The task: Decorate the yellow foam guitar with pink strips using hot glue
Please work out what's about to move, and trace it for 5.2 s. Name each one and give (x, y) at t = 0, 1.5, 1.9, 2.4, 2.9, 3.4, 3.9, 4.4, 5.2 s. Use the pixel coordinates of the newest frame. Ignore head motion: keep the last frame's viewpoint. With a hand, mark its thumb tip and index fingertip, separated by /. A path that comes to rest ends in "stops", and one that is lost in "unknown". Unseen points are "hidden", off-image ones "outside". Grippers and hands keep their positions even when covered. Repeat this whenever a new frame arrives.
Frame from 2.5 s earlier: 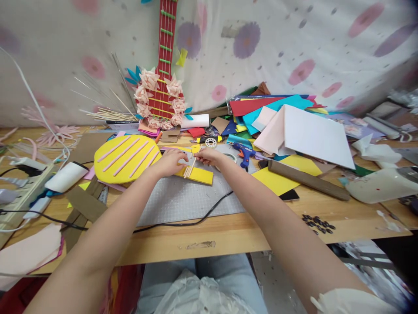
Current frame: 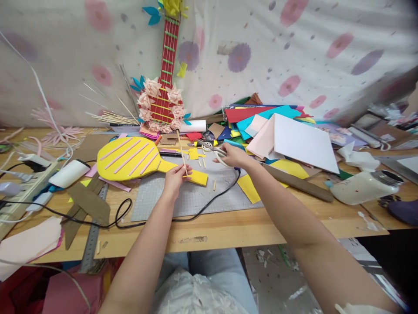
white-handled scissors: (219, 155) (198, 171) (200, 169) (200, 169) (195, 168) stops
left hand: (187, 165)/(189, 166) (186, 165)/(187, 166) (186, 166)/(189, 170) (185, 168)/(188, 174) (182, 168)/(185, 175) stops
right hand: (215, 161)/(219, 154) (200, 172)/(201, 169) (200, 171)/(202, 168) (199, 170)/(202, 168) (196, 170)/(196, 167) stops

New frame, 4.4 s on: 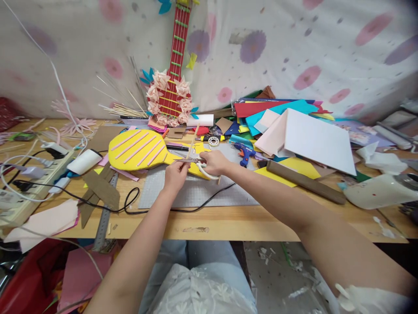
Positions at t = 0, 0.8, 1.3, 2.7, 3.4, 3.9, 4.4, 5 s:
white-handled scissors: (199, 165) (199, 164) (200, 162) (198, 159) (198, 160) (199, 161) (204, 161) (207, 159)
long wooden stick: (193, 143) (192, 141) (193, 138) (193, 137) (193, 136) (197, 138) (201, 138) (196, 135)
left hand: (188, 163)/(191, 167) (186, 162)/(189, 166) (188, 160)/(188, 168) (188, 158)/(190, 167) (186, 157)/(189, 161) (192, 159)/(193, 168) (197, 161)/(200, 165) (195, 157)/(198, 160)
right hand: (200, 166)/(202, 163) (200, 164)/(201, 161) (201, 162)/(202, 160) (197, 161)/(197, 157) (197, 162)/(199, 158) (201, 164)/(202, 160) (205, 164)/(204, 160) (207, 161)/(205, 157)

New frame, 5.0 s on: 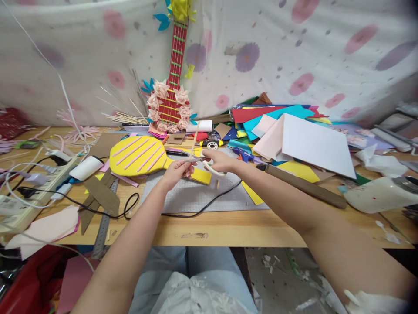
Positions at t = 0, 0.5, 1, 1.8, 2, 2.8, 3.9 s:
white-handled scissors: (205, 164) (203, 165) (203, 166) (225, 153) (221, 155) (231, 154) (220, 156)
long wooden stick: (195, 140) (196, 140) (199, 140) (194, 143) (193, 144) (192, 152) (213, 165)
right hand: (205, 166)/(204, 162) (202, 168)/(203, 164) (203, 167)/(205, 164) (226, 157)/(229, 153) (224, 159)/(226, 155) (192, 152)/(199, 152) (224, 155)/(223, 152)

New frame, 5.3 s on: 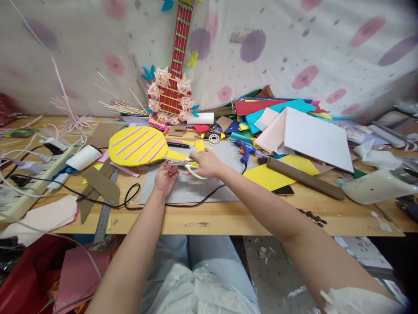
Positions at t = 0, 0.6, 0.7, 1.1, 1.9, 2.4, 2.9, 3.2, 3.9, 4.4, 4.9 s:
white-handled scissors: (187, 166) (182, 166) (182, 164) (184, 164) (217, 143) (220, 148) (227, 150) stops
short wooden stick piece: (188, 162) (188, 162) (188, 162) (188, 162) (188, 162) (188, 162) (188, 162) (189, 162) (189, 162) (190, 161) (198, 162)
short wooden stick piece: hidden hidden hidden hidden (168, 153) (179, 158) (194, 150) (198, 155) (206, 166) stops
left hand: (175, 164)/(169, 166) (172, 161)/(170, 168) (171, 160)/(172, 167) (172, 159)/(173, 168) (171, 157)/(173, 159) (179, 154)/(176, 156) (199, 154)/(193, 155) (204, 159)/(196, 160) (185, 170)/(192, 155) (186, 169)/(194, 155) (196, 169)/(203, 155)
right hand: (184, 172)/(191, 162) (178, 171)/(188, 165) (179, 170)/(189, 165) (180, 173)/(188, 164) (214, 147)/(221, 145) (220, 151)/(230, 146) (191, 164)/(192, 149) (196, 166)/(197, 151) (204, 173)/(204, 157) stops

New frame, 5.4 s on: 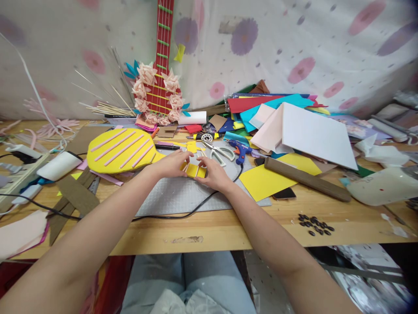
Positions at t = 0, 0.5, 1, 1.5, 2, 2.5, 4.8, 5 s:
short wooden stick piece: (185, 167) (185, 167) (189, 169) (185, 184) (185, 184) (185, 184) hidden hidden
left hand: (185, 175)/(193, 158) (184, 176)/(193, 158) (182, 177)/(191, 157) (184, 179)/(192, 161) (177, 177)/(183, 169) (166, 171)/(168, 166) (158, 155)/(160, 153) (183, 152)/(183, 152)
right hand: (194, 178)/(196, 160) (194, 179)/(196, 161) (195, 179)/(195, 161) (196, 180)/(195, 161) (216, 161)/(215, 154) (214, 169)/(213, 168) (211, 152)/(206, 150) (195, 152)/(193, 147)

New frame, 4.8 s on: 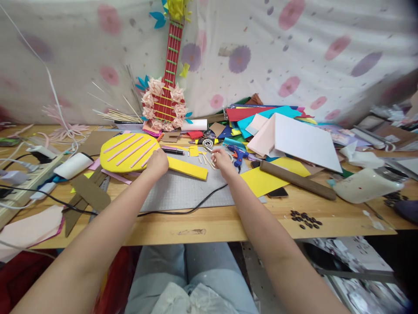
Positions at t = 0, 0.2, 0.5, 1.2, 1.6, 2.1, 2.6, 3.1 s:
left hand: (164, 156)/(166, 155) (187, 154)/(188, 154) (190, 157)/(194, 155) (160, 155)/(160, 160) (177, 169)/(176, 171) unknown
right hand: (213, 155)/(208, 153) (199, 154)/(197, 150) (186, 164)/(182, 160) (205, 154)/(206, 151) (201, 159)/(202, 153) (201, 152)/(200, 151) (165, 180)/(176, 167) (158, 175)/(168, 164)

